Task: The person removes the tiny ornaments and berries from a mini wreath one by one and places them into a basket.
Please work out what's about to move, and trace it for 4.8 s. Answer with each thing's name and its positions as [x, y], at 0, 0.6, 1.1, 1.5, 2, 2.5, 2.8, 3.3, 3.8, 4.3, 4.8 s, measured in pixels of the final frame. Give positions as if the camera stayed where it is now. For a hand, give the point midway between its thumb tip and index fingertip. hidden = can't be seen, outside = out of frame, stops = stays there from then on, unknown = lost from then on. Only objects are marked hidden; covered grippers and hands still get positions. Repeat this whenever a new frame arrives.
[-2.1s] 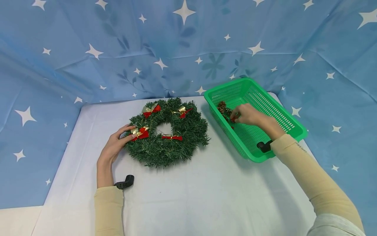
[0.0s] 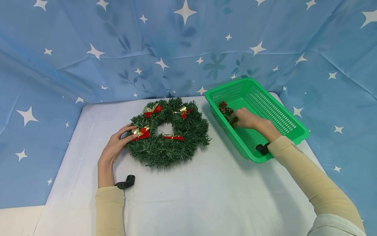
right hand: [235, 124] [235, 120] [234, 115] [232, 111] [229, 106] [223, 102] [217, 100] [205, 101] [198, 102] [190, 103] [182, 105]

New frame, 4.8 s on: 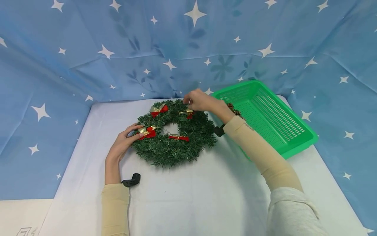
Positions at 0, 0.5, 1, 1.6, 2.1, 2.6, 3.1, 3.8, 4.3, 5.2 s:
small red ornament: hidden hidden hidden [167, 106] [165, 106] [167, 106] [168, 104] [178, 102] [184, 102] [198, 98]
right hand: [188, 105] [182, 106] [174, 106] [166, 108] [165, 109] [167, 109] [169, 107] [179, 105] [184, 104] [198, 100]

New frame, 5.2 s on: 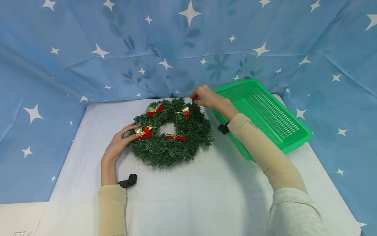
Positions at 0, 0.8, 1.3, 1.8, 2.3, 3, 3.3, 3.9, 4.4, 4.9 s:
small red ornament: [194, 98] [206, 96] [215, 95] [224, 97] [232, 100] [240, 105] [241, 108] [241, 111] stops
right hand: [194, 100] [206, 98] [215, 98] [224, 100] [233, 102] [241, 109] [241, 111] [242, 114] [242, 115] [244, 111]

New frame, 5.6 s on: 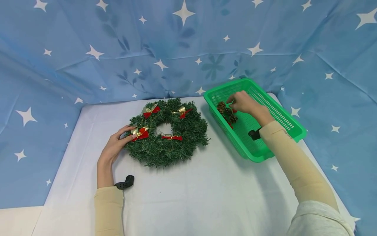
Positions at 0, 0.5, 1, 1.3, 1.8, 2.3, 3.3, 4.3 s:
right hand: [232, 105] [225, 102] [219, 100] [214, 100] [205, 102] [197, 105] [178, 113] [158, 121]

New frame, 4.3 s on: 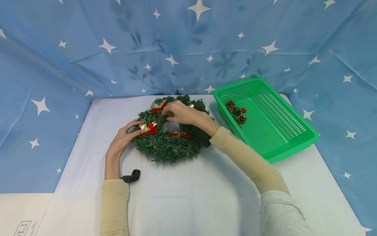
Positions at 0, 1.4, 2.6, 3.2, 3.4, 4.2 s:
small red ornament: hidden [151, 125] [152, 123] [157, 121] [159, 119] [172, 115]
right hand: [167, 118] [151, 126] [152, 126] [156, 124] [159, 123] [172, 117]

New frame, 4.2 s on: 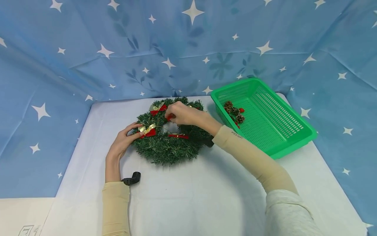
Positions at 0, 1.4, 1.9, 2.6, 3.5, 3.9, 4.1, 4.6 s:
small red ornament: [170, 117] [193, 111] [203, 107] [220, 104] [238, 108] [245, 111] [247, 112] [248, 118]
right hand: [170, 119] [195, 112] [204, 110] [222, 106] [240, 109] [247, 113] [248, 114] [252, 117]

